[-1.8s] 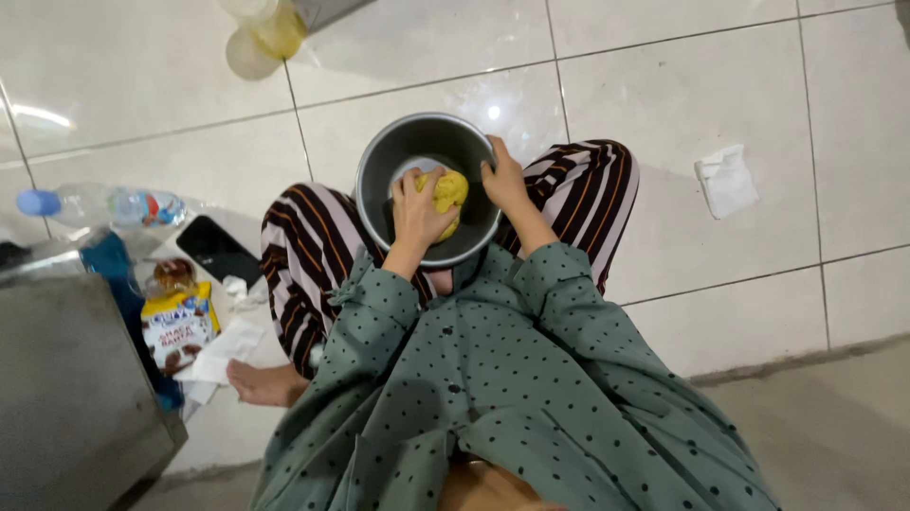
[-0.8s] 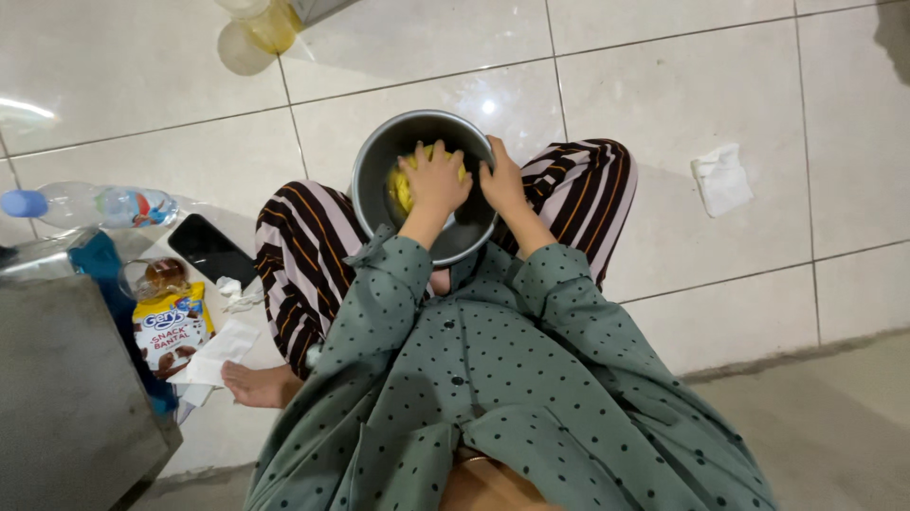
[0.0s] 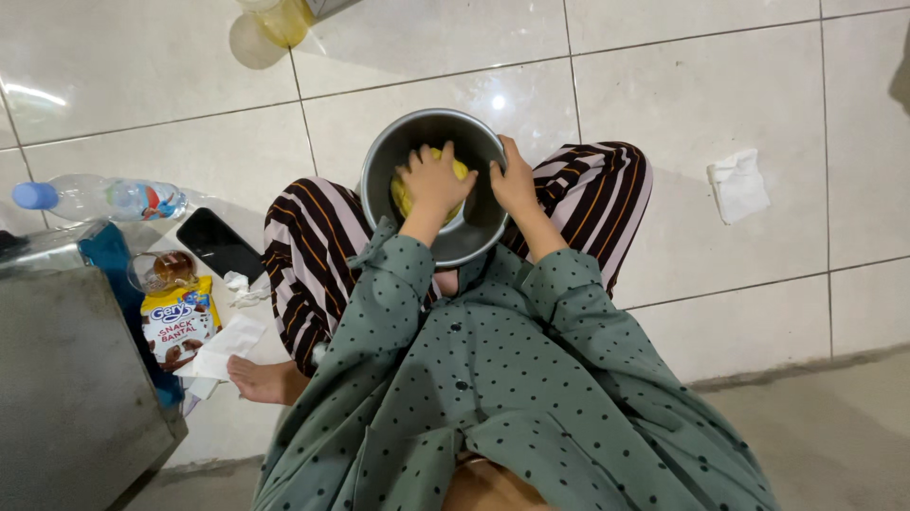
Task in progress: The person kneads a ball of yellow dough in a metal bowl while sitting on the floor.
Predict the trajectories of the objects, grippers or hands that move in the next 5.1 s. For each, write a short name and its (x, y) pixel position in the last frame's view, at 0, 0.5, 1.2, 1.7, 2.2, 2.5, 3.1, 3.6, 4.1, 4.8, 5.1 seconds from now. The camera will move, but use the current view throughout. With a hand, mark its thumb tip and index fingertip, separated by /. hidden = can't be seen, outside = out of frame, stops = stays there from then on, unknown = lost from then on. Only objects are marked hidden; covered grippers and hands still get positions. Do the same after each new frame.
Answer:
yellow dough ball: (431, 186) (427, 206) (435, 182) (434, 186) (428, 175) (438, 199) (442, 193) (438, 190) (434, 196) (435, 193) (431, 206)
left hand: (476, 175)/(450, 145) (452, 205)/(446, 177) (450, 174)/(435, 154) (467, 206)/(459, 172) (472, 178)/(454, 146) (464, 212)/(466, 185) (437, 215)/(432, 186) (464, 159)/(455, 155) (454, 192)/(451, 164) (375, 176)/(373, 151) (378, 176)/(373, 149)
right hand: (494, 163)/(493, 138) (493, 165)/(493, 138) (490, 162)/(494, 134) (492, 164)/(494, 137) (494, 161)/(496, 133) (495, 161)/(494, 136) (496, 162)/(498, 135) (495, 162)/(497, 136) (499, 165)/(497, 132) (400, 213)/(403, 159) (421, 230)/(412, 189)

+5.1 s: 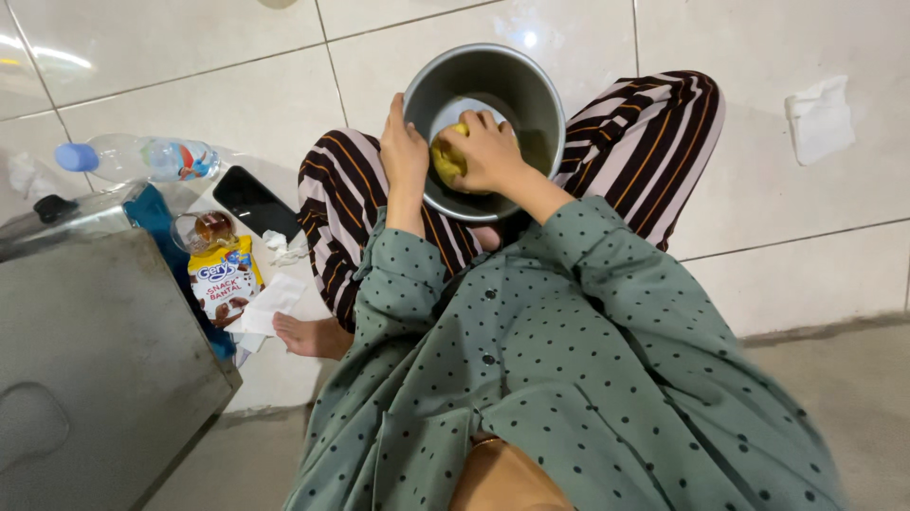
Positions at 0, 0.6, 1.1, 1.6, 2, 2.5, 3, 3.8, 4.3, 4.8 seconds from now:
yellow dough ball: (465, 156) (480, 136) (479, 153) (474, 144) (471, 157) (471, 142) (466, 149) (476, 148) (463, 157) (476, 129)
right hand: (454, 182)/(444, 137) (482, 170)/(493, 138) (432, 176)/(438, 153) (453, 111)/(460, 93) (454, 204)/(439, 163) (472, 172)/(455, 131) (457, 136)/(465, 106) (467, 161)/(482, 107) (449, 177)/(454, 125) (472, 167)/(481, 131)

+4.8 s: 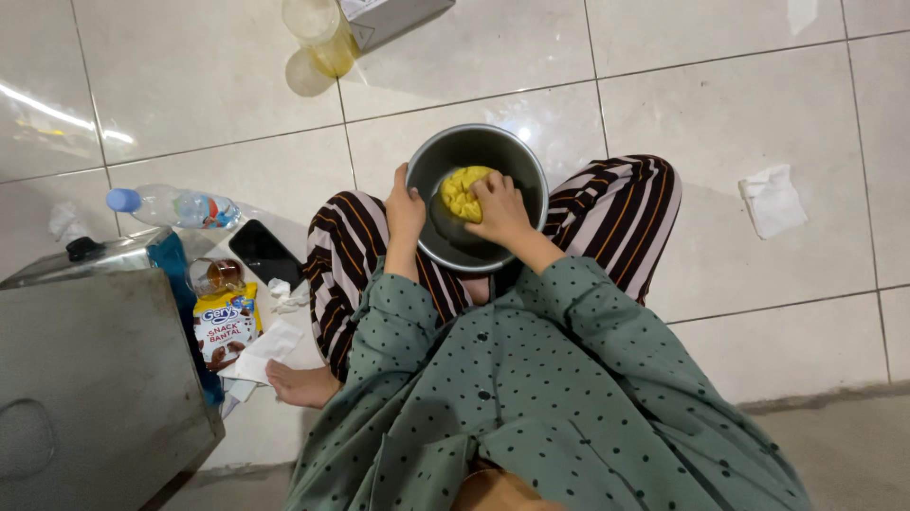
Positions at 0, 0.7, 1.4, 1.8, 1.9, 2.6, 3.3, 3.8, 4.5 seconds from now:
yellow dough ball: (472, 194) (470, 207) (467, 209) (476, 221) (480, 215) (485, 196) (481, 215) (472, 200) (477, 222)
left hand: (413, 192)/(408, 164) (410, 191)/(404, 165) (409, 192)/(403, 164) (412, 193)/(405, 164) (413, 193)/(405, 163) (415, 195)/(407, 165) (414, 195)/(408, 165) (412, 193)/(406, 163) (510, 233)/(499, 193)
right hand: (468, 227)/(476, 196) (433, 227)/(433, 201) (440, 228)/(432, 196) (458, 229)/(450, 198) (464, 222)/(460, 193) (478, 176)/(487, 154) (458, 222)/(459, 207) (428, 198)/(433, 187) (524, 182)/(527, 146)

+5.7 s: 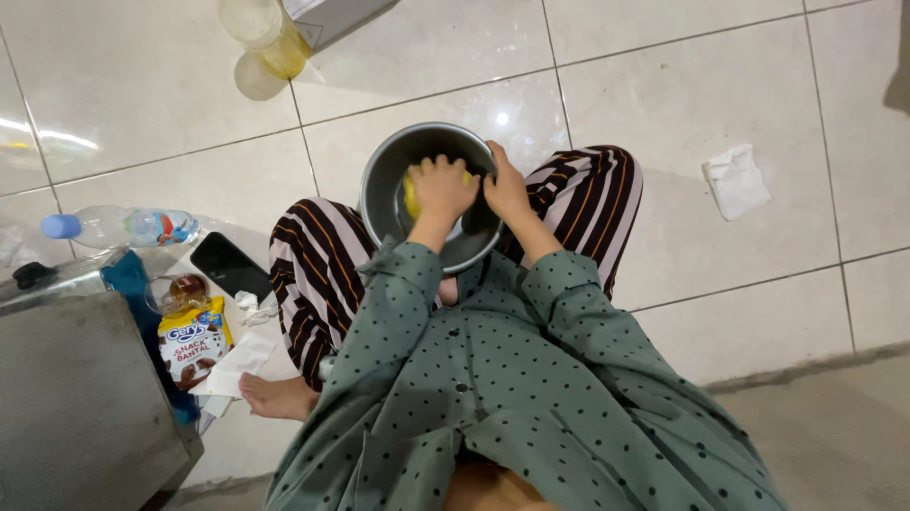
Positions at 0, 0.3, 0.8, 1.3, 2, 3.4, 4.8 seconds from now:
yellow dough ball: (434, 194) (439, 203) (420, 207) (431, 202) (431, 201) (428, 212) (429, 199)
left hand: (476, 180)/(461, 166) (477, 218)/(475, 196) (447, 197)/(435, 172) (472, 204)/(464, 178) (439, 215)/(425, 187) (455, 219)/(453, 192) (452, 223)/(454, 174)

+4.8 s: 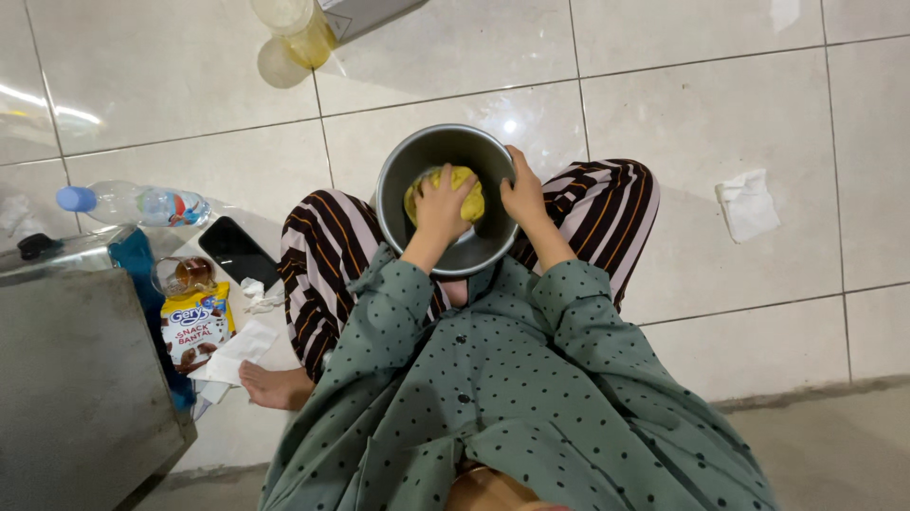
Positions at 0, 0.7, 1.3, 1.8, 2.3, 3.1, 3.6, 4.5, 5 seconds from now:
yellow dough ball: (445, 199) (452, 188) (458, 187) (447, 193) (454, 216) (441, 194) (436, 186) (442, 205) (437, 214)
left hand: (466, 225)/(473, 176) (455, 212)/(438, 178) (485, 202)/(480, 169) (471, 184)/(449, 157) (468, 244)/(470, 200) (458, 220)/(437, 189) (471, 179)/(463, 162) (476, 209)/(448, 169) (470, 239)/(459, 187)

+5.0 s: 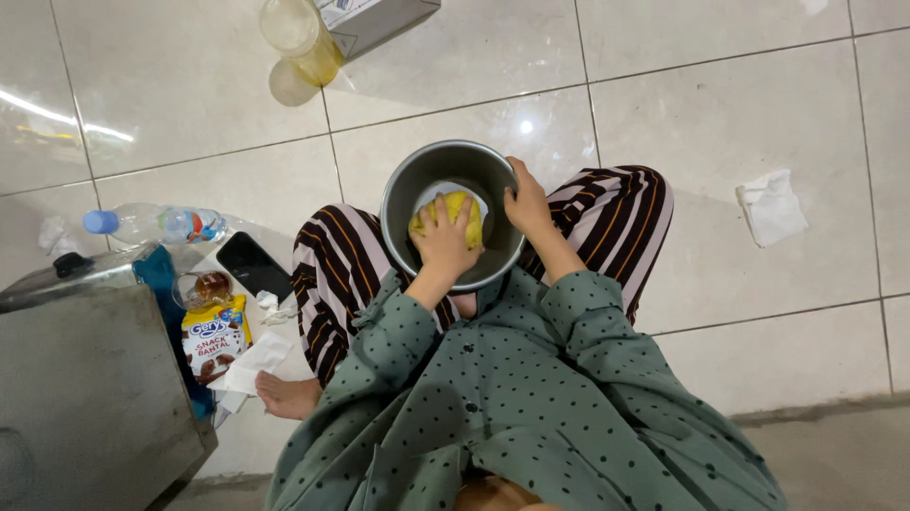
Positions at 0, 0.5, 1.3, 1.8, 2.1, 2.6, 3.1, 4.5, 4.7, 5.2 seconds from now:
yellow dough ball: (446, 226) (457, 231) (465, 203) (466, 209) (450, 228) (454, 203) (449, 212) (459, 227) stops
left hand: (480, 250)/(468, 198) (469, 244)/(457, 207) (492, 221)/(487, 181) (492, 219)/(496, 191) (457, 248)/(459, 226) (485, 215)/(481, 191) (398, 196)/(395, 166) (456, 204)/(450, 193) (462, 221)/(451, 203) (448, 183)/(444, 189)
right hand: (507, 189)/(505, 158) (511, 193)/(511, 160) (516, 193)/(514, 159) (513, 193)/(511, 159) (512, 193)/(510, 159) (512, 192)/(510, 159) (421, 187)/(429, 185) (465, 196)/(464, 192) (472, 211)/(473, 199) (454, 183)/(460, 189)

